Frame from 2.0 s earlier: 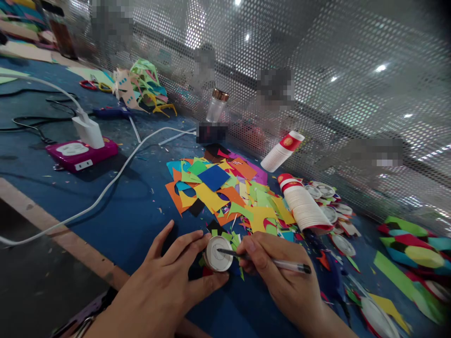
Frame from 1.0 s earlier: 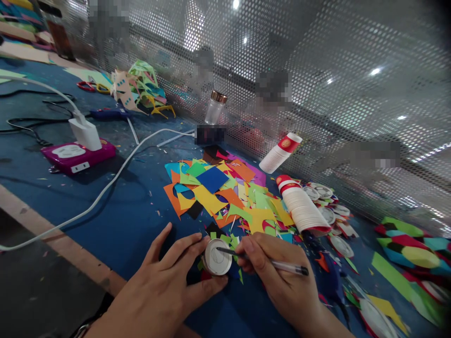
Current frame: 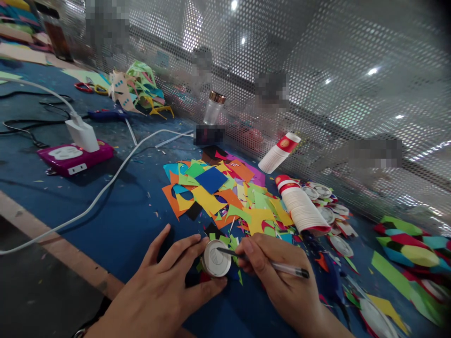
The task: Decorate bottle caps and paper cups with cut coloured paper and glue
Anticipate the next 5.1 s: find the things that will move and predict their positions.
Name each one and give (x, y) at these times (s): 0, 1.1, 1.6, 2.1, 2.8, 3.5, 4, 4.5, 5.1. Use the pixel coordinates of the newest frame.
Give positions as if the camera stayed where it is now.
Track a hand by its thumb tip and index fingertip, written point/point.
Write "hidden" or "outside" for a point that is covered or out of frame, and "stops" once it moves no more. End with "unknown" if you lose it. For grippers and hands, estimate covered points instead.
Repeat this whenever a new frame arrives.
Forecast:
clear pen with black ends: (263, 262) (266, 262) (265, 263) (270, 271) (267, 262) (272, 269) (269, 264) (272, 270) (261, 269)
left hand: (208, 327)/(225, 280) (202, 314)/(226, 279) (204, 326)/(226, 278) (201, 315)/(227, 279) (202, 318)/(227, 279) (204, 331)/(228, 280) (202, 323)/(228, 279) (201, 309)/(228, 279) (208, 324)/(227, 279)
right hand: (246, 244)/(246, 274) (247, 242)/(246, 270) (246, 244)/(248, 273) (250, 247)/(252, 278) (248, 243)/(250, 272) (252, 246)/(245, 270) (249, 243)/(243, 265) (251, 247)/(245, 271) (244, 249)/(234, 269)

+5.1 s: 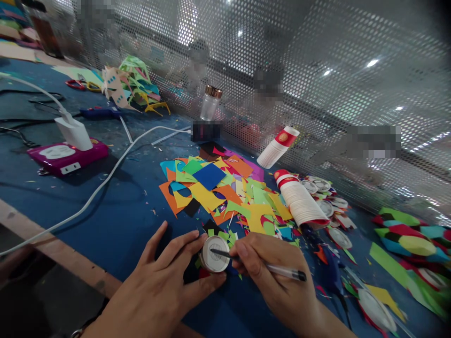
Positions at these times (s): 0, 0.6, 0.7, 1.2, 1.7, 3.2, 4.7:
clear pen with black ends: (259, 264) (265, 259) (266, 259) (258, 266) (267, 260) (265, 268) (264, 268)
left hand: (208, 319)/(226, 275) (203, 312)/(225, 274) (204, 317)/(226, 274) (203, 317)/(227, 274) (197, 301)/(227, 274) (198, 306)/(227, 273) (209, 335)/(227, 272)
right hand: (241, 244)/(232, 265) (245, 239)/(240, 263) (246, 239)/(240, 262) (240, 246)/(230, 263) (248, 238)/(248, 269) (246, 245)/(239, 270) (245, 246)/(244, 277)

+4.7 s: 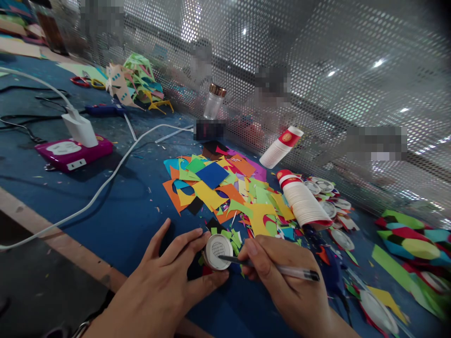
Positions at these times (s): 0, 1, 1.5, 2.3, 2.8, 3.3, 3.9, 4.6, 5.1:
clear pen with black ends: (268, 267) (260, 254) (269, 258) (274, 261) (273, 264) (269, 263) (264, 264) (255, 256) (263, 239)
left hand: (212, 332)/(231, 270) (208, 319)/(231, 272) (211, 330)/(230, 272) (213, 333)/(230, 271) (208, 331)/(231, 272) (203, 332)/(230, 273) (204, 333)/(230, 273) (209, 335)/(230, 274) outside/(229, 274)
right hand: (249, 244)/(248, 276) (244, 237)/(243, 262) (252, 237)/(250, 265) (253, 236)/(255, 267) (254, 240)/(248, 268) (249, 239)/(245, 270) (246, 242)/(241, 271) (239, 239)/(232, 263) (246, 232)/(242, 242)

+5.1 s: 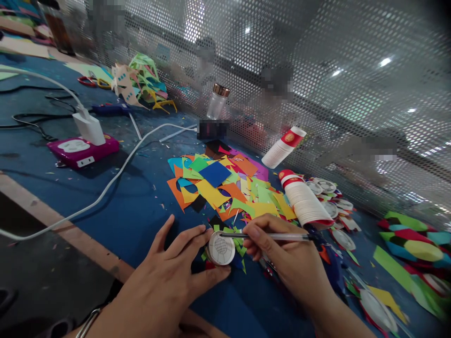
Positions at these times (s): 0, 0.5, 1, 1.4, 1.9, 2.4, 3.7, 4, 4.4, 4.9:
clear pen with black ends: (265, 236) (265, 239) (262, 238) (261, 239) (263, 241) (265, 243) (266, 245) (265, 245) (267, 246) (267, 248)
left hand: (208, 329)/(231, 269) (214, 329)/(232, 268) (212, 326)/(232, 267) (203, 322)/(231, 267) (203, 326)/(232, 268) (203, 324)/(232, 267) (205, 327)/(232, 267) (201, 322)/(233, 267) (202, 325)/(232, 267) (205, 327)/(231, 269)
right hand: (248, 228)/(244, 238) (244, 231)/(242, 244) (244, 230)/(242, 242) (243, 230)/(240, 241) (244, 232)/(242, 246) stops

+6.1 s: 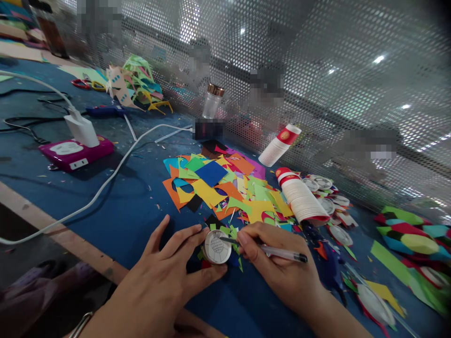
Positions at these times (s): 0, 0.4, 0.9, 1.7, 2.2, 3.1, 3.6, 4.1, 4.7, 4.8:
clear pen with black ends: (263, 248) (263, 246) (264, 248) (259, 248) (257, 249) (255, 249) (258, 252) (278, 247) (274, 245) (272, 245)
small round white paper cup base: (218, 247) (218, 247) (218, 247) (218, 247) (218, 248) (217, 248) (218, 247) (217, 247) (210, 240) (213, 245)
left hand: (203, 328)/(229, 267) (205, 326)/(229, 268) (203, 326)/(229, 266) (205, 326)/(229, 266) (203, 323)/(229, 267) (204, 323)/(229, 265) (205, 327)/(230, 266) (207, 329)/(225, 268) (215, 261)/(214, 227) (210, 256)/(217, 226)
right hand: (242, 235)/(238, 249) (244, 231)/(240, 245) (243, 236)/(240, 250) (240, 235)/(236, 246) (237, 237)/(233, 246) (235, 238)/(231, 247) (236, 239)/(231, 249) (247, 233)/(239, 232) (249, 231)/(242, 236) (249, 232)/(241, 236)

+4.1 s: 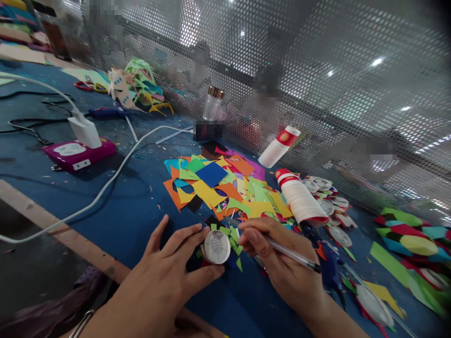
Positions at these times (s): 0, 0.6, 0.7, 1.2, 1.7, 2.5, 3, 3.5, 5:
clear pen with black ends: (277, 246) (273, 244) (271, 245) (271, 246) (260, 253) (265, 250) (263, 247) (258, 248) (256, 252)
small round white paper cup base: (217, 247) (210, 240) (213, 245) (215, 254) (217, 252) (216, 253) (214, 251) stops
left hand: (207, 327)/(225, 267) (215, 260)/(215, 227) (211, 255)/(218, 226) (201, 261)/(217, 218) (201, 259)/(219, 226) (210, 267)/(231, 226) (213, 267)/(206, 231) (218, 267)/(208, 245) (217, 265)/(209, 246)
right hand: (247, 232)/(238, 232) (248, 231)/(242, 235) (248, 232)/(240, 236) (249, 235)/(241, 233) (237, 244)/(232, 250) (242, 244)/(239, 250) (242, 239)/(238, 246) (238, 238)/(234, 244) (236, 241)/(229, 247)

